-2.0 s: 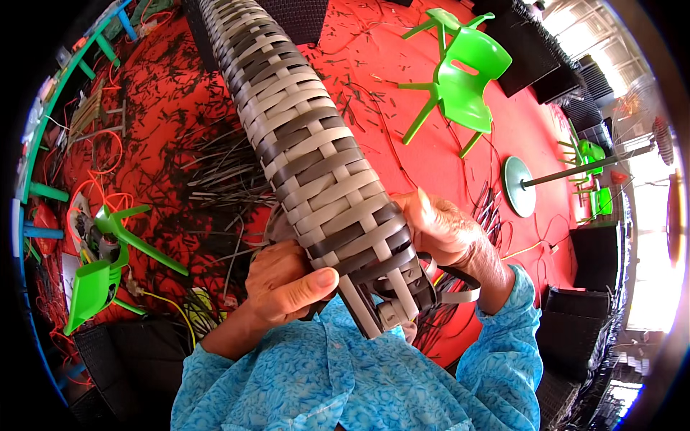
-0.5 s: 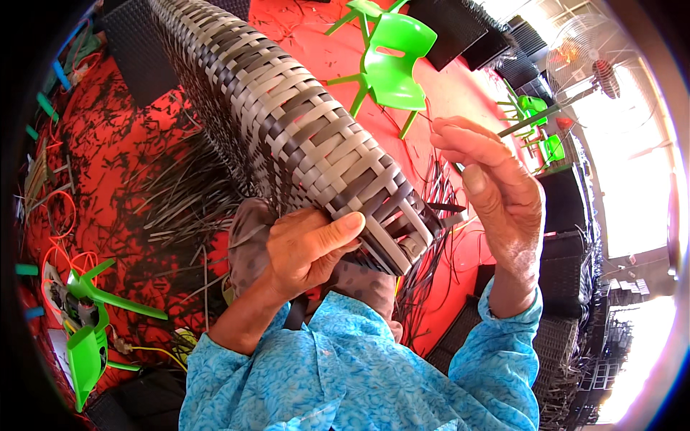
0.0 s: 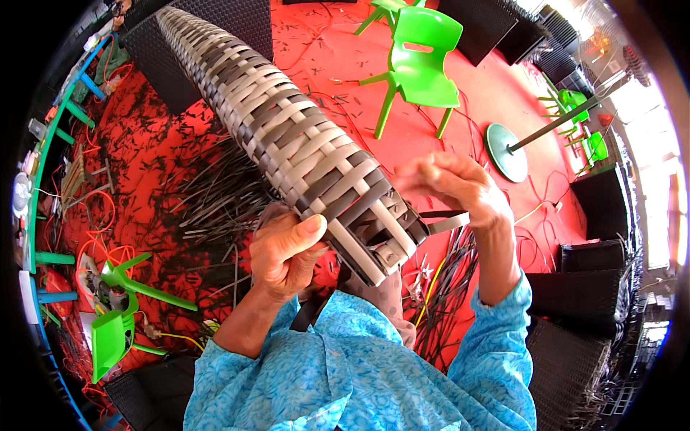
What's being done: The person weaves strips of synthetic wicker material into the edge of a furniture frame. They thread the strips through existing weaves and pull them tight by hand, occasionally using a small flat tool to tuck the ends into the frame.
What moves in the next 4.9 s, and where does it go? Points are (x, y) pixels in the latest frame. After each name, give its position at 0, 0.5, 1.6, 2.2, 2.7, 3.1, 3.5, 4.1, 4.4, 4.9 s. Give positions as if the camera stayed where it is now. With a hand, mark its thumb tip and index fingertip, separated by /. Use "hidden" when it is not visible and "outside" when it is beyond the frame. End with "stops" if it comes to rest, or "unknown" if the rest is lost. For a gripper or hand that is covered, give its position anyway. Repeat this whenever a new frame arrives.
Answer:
woven wicker furniture panel: (280, 140) (267, 145) (281, 132) (294, 134) (291, 135) (279, 151) (267, 149) stops
long dark wicker strip: (453, 221) (444, 230) (365, 205) (314, 236) (308, 239) (358, 341) (261, 309) (352, 325) (352, 300) (337, 318)
left hand: (320, 244)/(312, 215) (316, 263)/(301, 226) (362, 215)/(359, 188) (187, 264)/(187, 263) (214, 284)/(215, 279) (328, 323)/(342, 312) (352, 315)/(355, 302) (277, 333)/(276, 322) (256, 306)/(254, 303) (332, 317)/(325, 312)
right hand: (424, 170)/(396, 166) (363, 206)/(335, 198) (378, 252)/(377, 185) (401, 229)/(390, 172) (395, 222)/(389, 165) (379, 242)/(373, 181) (315, 356)/(299, 290) (436, 319)/(435, 309) (466, 288)/(465, 281) (353, 331)/(343, 298)

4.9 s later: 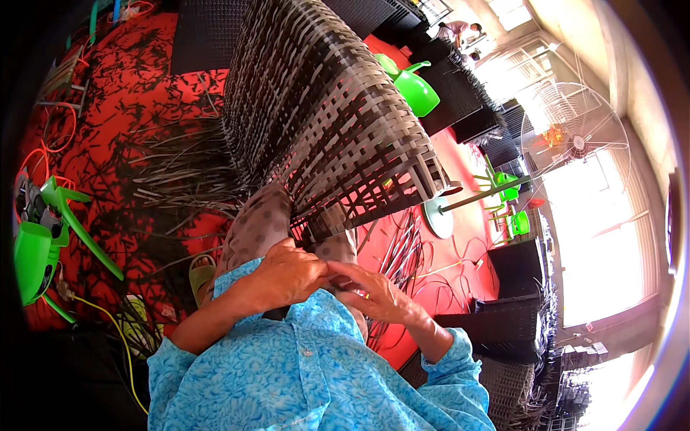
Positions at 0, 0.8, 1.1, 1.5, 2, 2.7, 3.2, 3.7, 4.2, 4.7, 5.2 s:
woven wicker furniture panel: (318, 113) (318, 113) (314, 117) (311, 114) (314, 115) (314, 133) stops
long dark wicker strip: (329, 280) (395, 175) (373, 222) (377, 228) (378, 214) (420, 160) (428, 157) (428, 166) (429, 173) (424, 171) (421, 172)
left hand: (324, 280)/(315, 275) (374, 191)/(379, 181) (382, 199)/(388, 182) (391, 204)/(390, 172) (388, 189)/(390, 183) (348, 221)/(342, 225) (359, 194)/(371, 188) (369, 197)/(377, 185) (357, 207)/(354, 213) (345, 210)/(352, 216) (349, 204)/(355, 200)
right hand: (345, 292)/(339, 260) (439, 167)/(439, 163) (423, 157)/(429, 157) (410, 167)/(413, 165) (412, 169)/(410, 165) (378, 222)/(366, 202) (387, 205)/(386, 193) (390, 197)/(391, 190) (380, 196)/(376, 190) (366, 209)/(361, 201) (367, 203)/(368, 201)

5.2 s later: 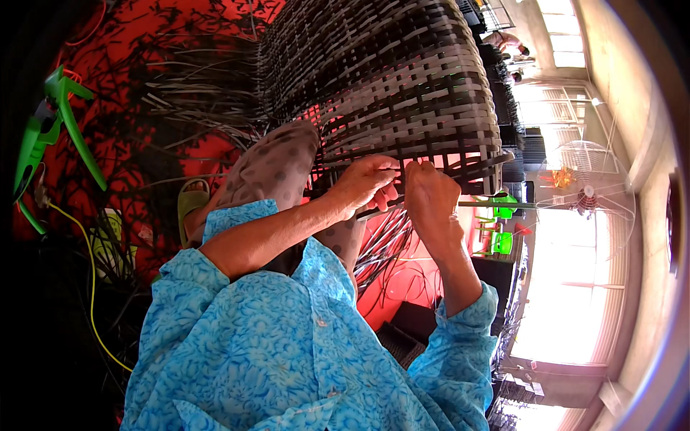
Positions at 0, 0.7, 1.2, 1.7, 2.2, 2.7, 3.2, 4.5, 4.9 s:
long dark wicker strip: (474, 167) (459, 174) (459, 173) (457, 172) (464, 170) (462, 169) (456, 170) (428, 169) (423, 172)
left hand: (392, 170)/(396, 168) (399, 170)/(393, 177) (372, 169)/(367, 175) (359, 167)/(357, 172) (364, 200)/(359, 200) (373, 175)/(381, 176) (373, 178)/(375, 179) (354, 178)/(361, 169) (347, 177)/(344, 179)
right hand: (414, 176)/(415, 175) (408, 216)/(411, 198) (413, 212)/(428, 199) (409, 206)/(409, 200) (386, 197)/(382, 185) (385, 181)/(388, 169) (389, 177)/(388, 171) (364, 170)/(369, 177) (359, 163)/(365, 164)

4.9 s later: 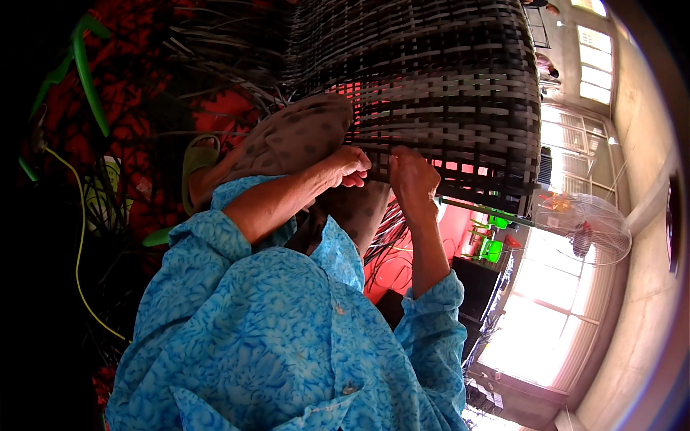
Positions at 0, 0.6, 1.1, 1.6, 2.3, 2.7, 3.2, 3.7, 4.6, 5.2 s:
woven wicker furniture panel: (415, 84) (415, 84) (415, 84) (415, 84) (415, 84) (415, 84) (410, 77) (403, 65) (414, 62) (406, 40)
long dark wicker strip: (453, 175) (445, 170) (440, 172) (438, 173) (430, 174) (398, 171) (409, 163) (309, 127) (516, 208) (488, 188)
left hand: (373, 161)/(369, 162) (369, 157)/(367, 157) (368, 153)/(368, 155) (368, 159)/(372, 153) (364, 161)/(369, 155) (364, 159)/(359, 162) (346, 152)/(338, 152) (124, 85)/(118, 87) (501, 204)/(531, 195) (472, 200)/(485, 181)
right hand: (395, 152)/(399, 154) (383, 161)/(387, 162) (381, 160)/(382, 163) (380, 158)/(386, 162) (372, 155)/(374, 157) (451, 181)/(457, 171) (485, 191)/(525, 211) (479, 189)/(503, 192) (513, 220)/(527, 217) (535, 196)/(533, 178)

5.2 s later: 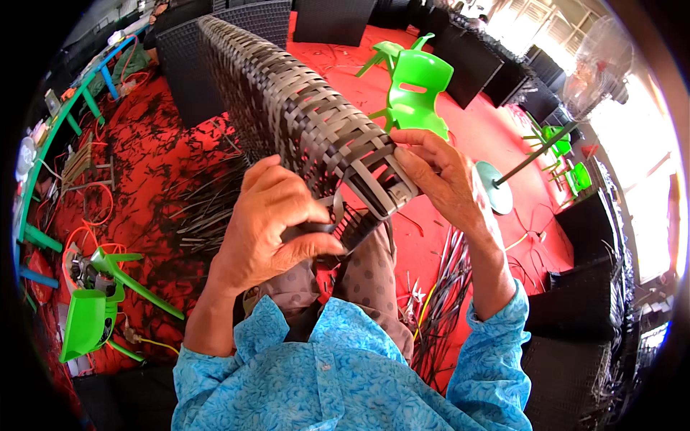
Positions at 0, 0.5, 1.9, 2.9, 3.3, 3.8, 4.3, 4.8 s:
woven wicker furniture panel: (296, 124) (292, 141) (313, 125) (328, 148) (329, 140) (329, 141) (321, 129) (318, 128)
long dark wicker strip: (329, 213) (326, 201) (343, 177) (351, 216) (309, 231) (287, 239) (279, 236) (280, 234)
left hand: (325, 237)/(305, 219) (316, 216)/(303, 197) (327, 208)/(326, 191) (319, 248)/(312, 239) (257, 236)/(256, 234) (259, 236)/(257, 229) (371, 186)/(366, 176) (359, 182)/(357, 176)
right hand: (405, 151)/(397, 135) (399, 149)/(395, 146) (391, 159)/(389, 144) (388, 137)/(395, 97) (397, 135)/(402, 100) (394, 136)/(400, 99) (390, 144)/(396, 104) (385, 149)/(392, 105)

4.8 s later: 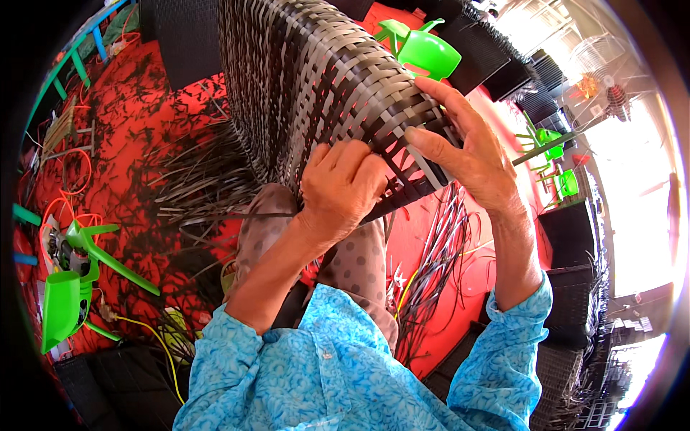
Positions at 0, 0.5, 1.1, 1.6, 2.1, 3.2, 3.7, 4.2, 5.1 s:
woven wicker furniture panel: (318, 97) (321, 113) (320, 114) (313, 117) (310, 122) (302, 126) (300, 123) (304, 101) (304, 101)
long dark wicker strip: (275, 215) (270, 214) (268, 214) (268, 215) (264, 215) (261, 217) (261, 217) (266, 218) (275, 221)
left hand: (369, 164)/(371, 158) (372, 190)/(372, 177) (379, 193)/(376, 190) (355, 190)/(360, 185) (356, 201)/(354, 191) (350, 192)/(345, 184) (349, 186)/(351, 187) (365, 189)/(357, 180) (354, 190)/(358, 181)
right hand: (413, 133)/(422, 86) (419, 127)/(426, 83) (420, 127)/(427, 79) (416, 129)/(423, 79) (419, 127)/(426, 79) (415, 125)/(415, 78) (412, 131)/(411, 84) (426, 137)/(404, 116) (363, 189)/(372, 177)

